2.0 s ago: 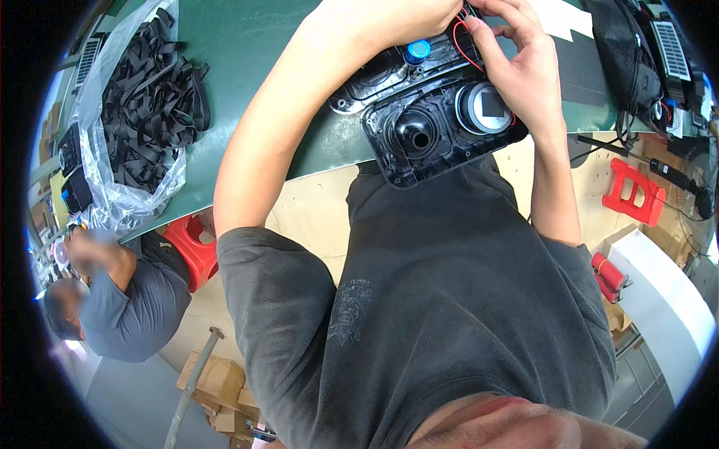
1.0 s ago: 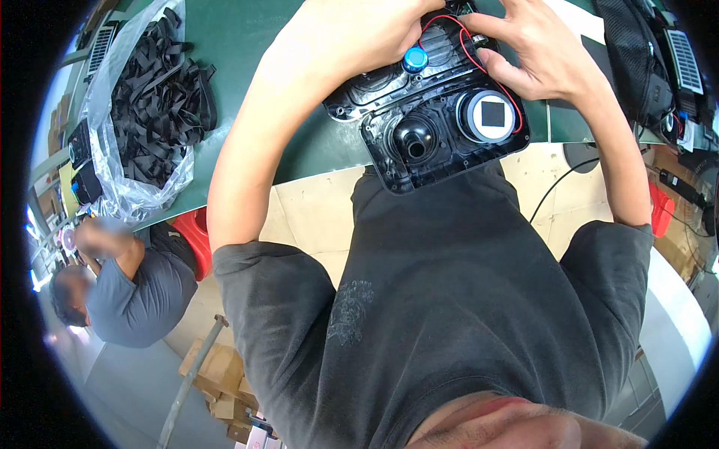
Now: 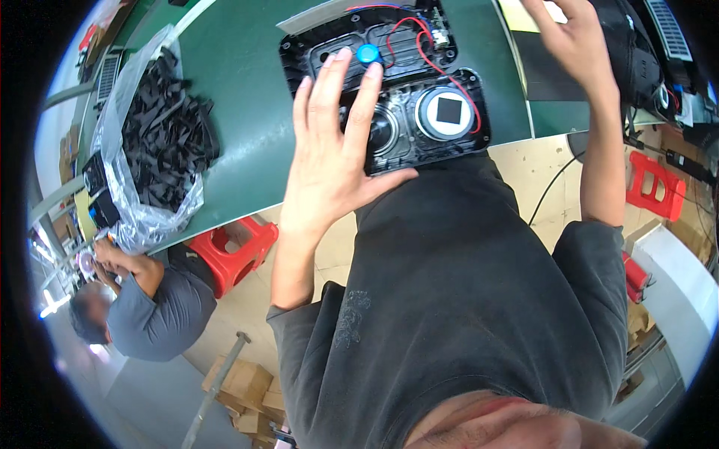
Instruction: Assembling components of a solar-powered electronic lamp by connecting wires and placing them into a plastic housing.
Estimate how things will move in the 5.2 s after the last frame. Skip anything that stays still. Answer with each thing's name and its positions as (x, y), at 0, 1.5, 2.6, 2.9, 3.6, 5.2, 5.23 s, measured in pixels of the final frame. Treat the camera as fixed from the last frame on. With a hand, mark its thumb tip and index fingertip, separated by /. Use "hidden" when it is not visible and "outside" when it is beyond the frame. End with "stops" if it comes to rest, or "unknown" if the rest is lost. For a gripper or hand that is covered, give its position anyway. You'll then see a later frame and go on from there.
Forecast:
small black tape strip: hidden (564, 35) (424, 58) (419, 56) (415, 56) (432, 47) (432, 47)
left hand: (399, 169)/(381, 65) (403, 57)/(404, 43) (411, 53)/(406, 46) (425, 77)/(408, 59) (411, 63)/(405, 45) (426, 58)/(424, 47) (426, 57)/(424, 47)
right hand: outside (560, 39)/(556, 24) (433, 40)/(439, 28) (433, 59)/(433, 44) (432, 47)/(436, 32) (447, 49)/(444, 38) (446, 48)/(444, 37)

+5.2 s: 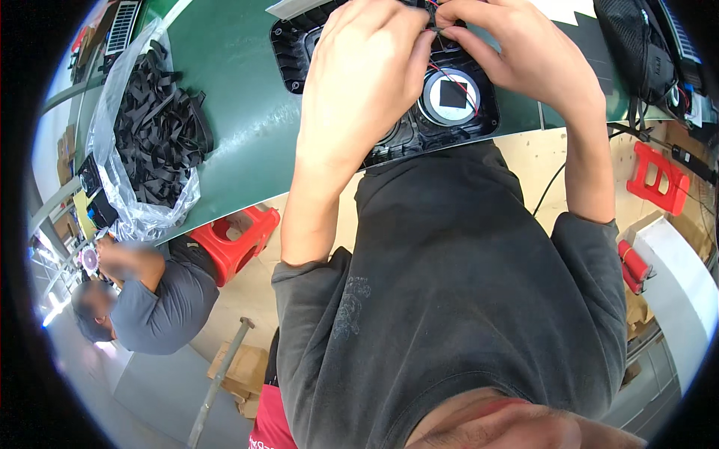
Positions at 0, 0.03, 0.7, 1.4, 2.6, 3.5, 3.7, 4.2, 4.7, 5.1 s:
open black lamp housing with wires: (391, 79) (392, 78) (387, 81) (387, 69) stops
black fabric loop strap: hidden hidden hidden (247, 22) outside outside outside outside outside outside
small black tape strip: (436, 29) (436, 29) (417, 32) hidden hidden (420, 34) (420, 34) (420, 34) (420, 34) hidden
left hand: (430, 40)/(427, 29) (430, 39)/(427, 28) (403, 41)/(402, 36) (188, 34)/(185, 28) (411, 9)/outside (404, 2)/(388, 0) (399, 7)/(389, 5) (395, 8)/outside outside (415, 5)/outside
right hand: (453, 32)/(449, 20) (452, 31)/(450, 19) (454, 33)/(445, 20) outside (456, 5)/outside outside outside outside outside outside

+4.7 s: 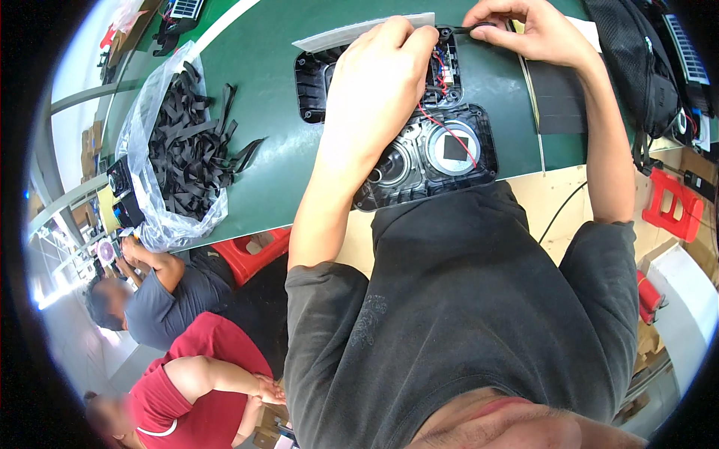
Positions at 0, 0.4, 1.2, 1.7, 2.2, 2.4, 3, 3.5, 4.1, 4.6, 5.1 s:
open black lamp housing with wires: (399, 114) (398, 114) (401, 110) (397, 121) (405, 108) (394, 76) outside hidden hidden hidden hidden
open black lamp housing with wires: hidden hidden hidden outside outside outside outside (402, 111) (397, 128) (393, 133) (399, 134)
black fabric loop strap: (461, 29) (452, 29) (481, 29) (465, 26) outside outside hidden hidden hidden hidden hidden
left hand: (423, 48)/(428, 33) (427, 55)/(421, 45) (436, 54)/(442, 36) (391, 206)/(356, 162) (403, 201)/(391, 175) (431, 168)/(414, 143) outside (379, 18)/outside (397, 159)/(378, 84) (406, 47)/(406, 29) (408, 22)/(400, 4)
right hand: (480, 39)/(472, 30) (463, 33)/(456, 23) (504, 29)/(503, 24) outside outside outside unknown

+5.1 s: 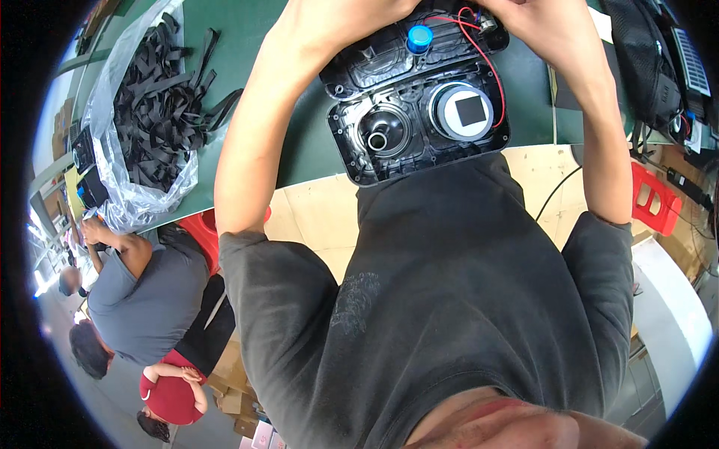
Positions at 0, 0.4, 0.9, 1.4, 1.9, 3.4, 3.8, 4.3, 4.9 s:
open black lamp housing with wires: (413, 88) (409, 85) (416, 81) (411, 83) (409, 86) (401, 69) (401, 65) (404, 69) (403, 74)
small black tape strip: hidden hidden hidden hidden hidden (594, 35) (575, 30) (456, 40) (452, 32)
left hand: outside outside outside outside (429, 0)/outside (449, 36)/(439, 20) (447, 33)/(444, 21) (437, 51)/(440, 22) (443, 43)/(436, 27)
right hand: outside outside outside (490, 29)/(481, 7) (478, 22)/(478, 5) (599, 48)/(601, 34) (584, 41)/(591, 24) (480, 45)/(477, 29) (478, 38)/(472, 18)

